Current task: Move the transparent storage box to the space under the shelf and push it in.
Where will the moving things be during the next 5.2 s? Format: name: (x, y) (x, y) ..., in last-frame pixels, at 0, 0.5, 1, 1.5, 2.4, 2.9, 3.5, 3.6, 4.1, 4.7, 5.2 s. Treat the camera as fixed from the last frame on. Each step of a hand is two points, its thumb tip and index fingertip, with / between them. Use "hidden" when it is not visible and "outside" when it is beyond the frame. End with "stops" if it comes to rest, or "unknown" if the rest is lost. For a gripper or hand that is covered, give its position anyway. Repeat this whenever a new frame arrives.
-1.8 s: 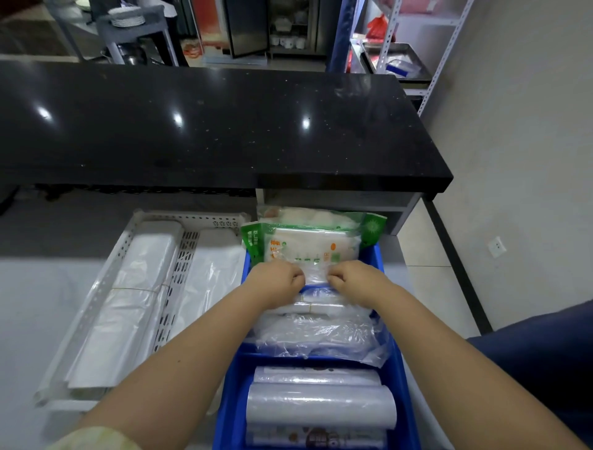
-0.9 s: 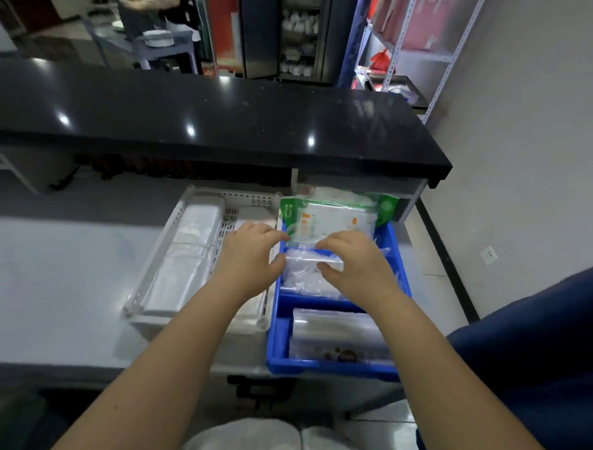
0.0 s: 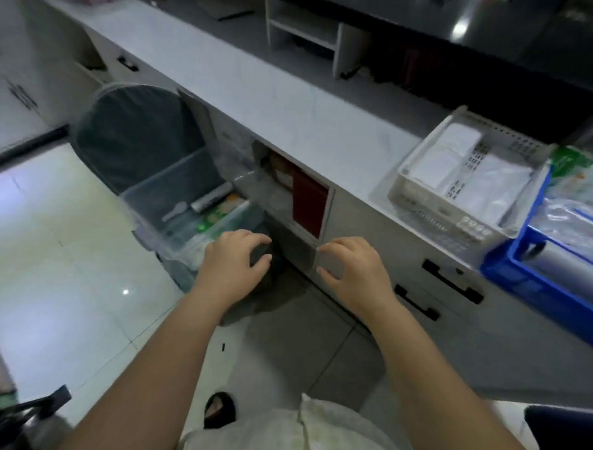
transparent storage box: (193, 206) (193, 206) (193, 206) (193, 206) (199, 196) (180, 262) outside outside outside outside outside
left hand: (269, 254)/(270, 239) (124, 195)/(131, 186) (151, 131)/(157, 125) (168, 163)/(183, 159) (150, 182)/(171, 175) (150, 214)/(172, 217) (147, 347)/(217, 341) (168, 368)/(237, 370) (495, 441)/outside outside outside
right hand: (320, 269)/(320, 252) (168, 215)/(173, 198) (184, 147)/(186, 136) (187, 186)/(200, 176) (181, 247)/(204, 232) (102, 339)/(138, 347) outside outside outside unknown

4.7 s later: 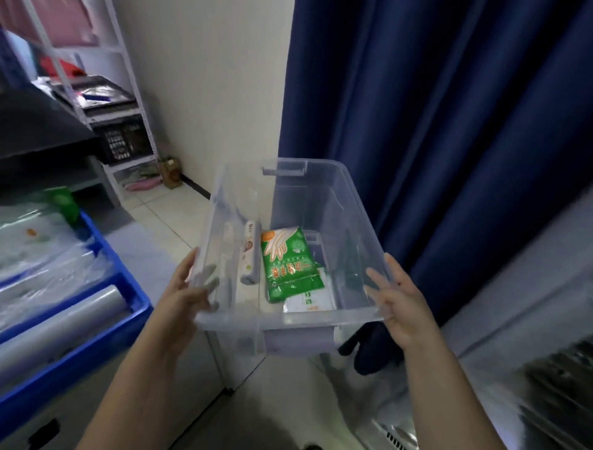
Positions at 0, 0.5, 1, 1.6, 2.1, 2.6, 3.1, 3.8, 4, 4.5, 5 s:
transparent storage box: (289, 252) (242, 180) (209, 135) (158, 103) (80, 77) outside outside outside outside outside outside
left hand: (214, 301)/(206, 248) (205, 208)/(186, 182) (182, 159)/(165, 141) (142, 119)/(122, 107) (61, 89)/(43, 78) outside outside outside outside outside outside
right hand: (370, 295)/(381, 257) (304, 190)/(302, 170) (251, 126)/(246, 119) (203, 108)/(193, 98) (130, 85)/(122, 75) (45, 65)/(36, 57) outside outside outside outside outside

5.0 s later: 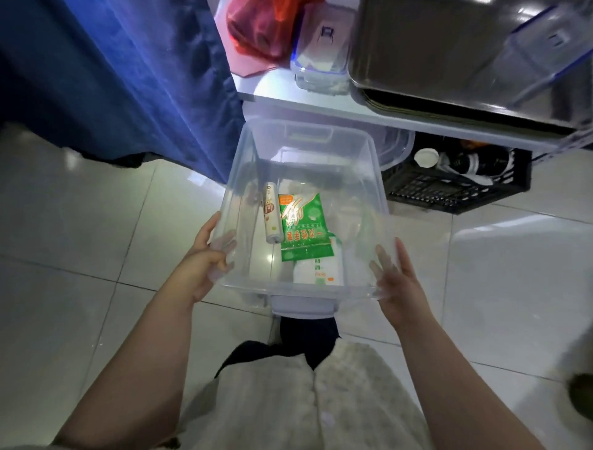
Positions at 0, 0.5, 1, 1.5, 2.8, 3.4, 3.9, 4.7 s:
transparent storage box: (304, 215) (290, 162) (289, 157) (291, 153) (290, 142) stops
transparent box lid: (385, 144) (385, 144) (385, 144) (385, 144) (385, 144) (382, 134) (344, 161) (371, 168)
left hand: (221, 269)/(223, 217) (216, 196)/(226, 155) (230, 189)/(233, 165) (240, 166)/(244, 162) (391, 150)/(398, 139) (411, 159)/(403, 136) unknown
right hand: (379, 272)/(393, 242) (340, 219)/(357, 188) (327, 206)/(343, 179) (330, 197)/(343, 179) (371, 192)/(367, 189) (351, 174)/(351, 171) (348, 211)/(348, 203) (357, 210)/(353, 206)

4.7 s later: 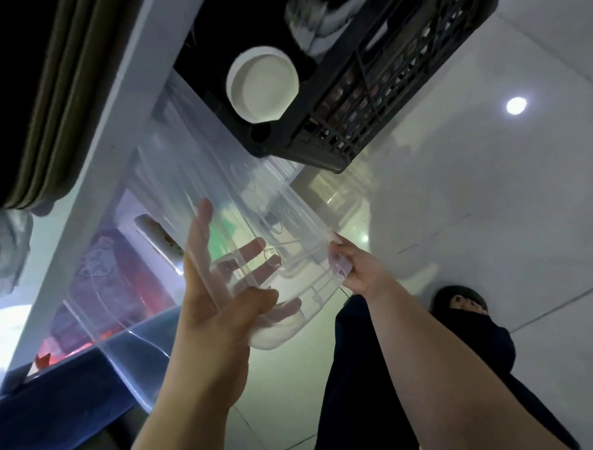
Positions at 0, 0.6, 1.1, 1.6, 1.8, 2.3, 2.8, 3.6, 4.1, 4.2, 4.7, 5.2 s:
transparent storage box: (139, 283) (139, 283) (139, 283) (139, 283) (139, 283) (139, 283) (139, 283) (139, 283) (151, 322) (147, 324) (127, 343) (124, 342)
transparent box lid: (241, 223) (258, 241) (270, 275) (222, 315) (193, 338) (163, 359) (114, 372) (140, 343) (130, 336) (129, 336) (123, 340) (121, 339)
left hand: (268, 299)/(215, 204) (330, 388)/(255, 275) outside/(243, 348) outside/(145, 373) outside/(126, 382) outside/(122, 400) (128, 449)/(101, 417) (138, 415)/(147, 403) (132, 404)/(154, 398) (129, 405)/(154, 397) (197, 428)/(148, 407) (192, 379)/(176, 364)
right hand: (329, 248)/(324, 234) (370, 273)/(366, 257) (403, 276)/(403, 255) (397, 327)/(402, 288) (389, 375)/(391, 321) (321, 415)/(357, 347) (255, 367)/(262, 311) (243, 319)/(261, 286) (226, 302)/(244, 303) (222, 303)/(242, 305) (210, 413)/(175, 372) (219, 360)/(178, 358)

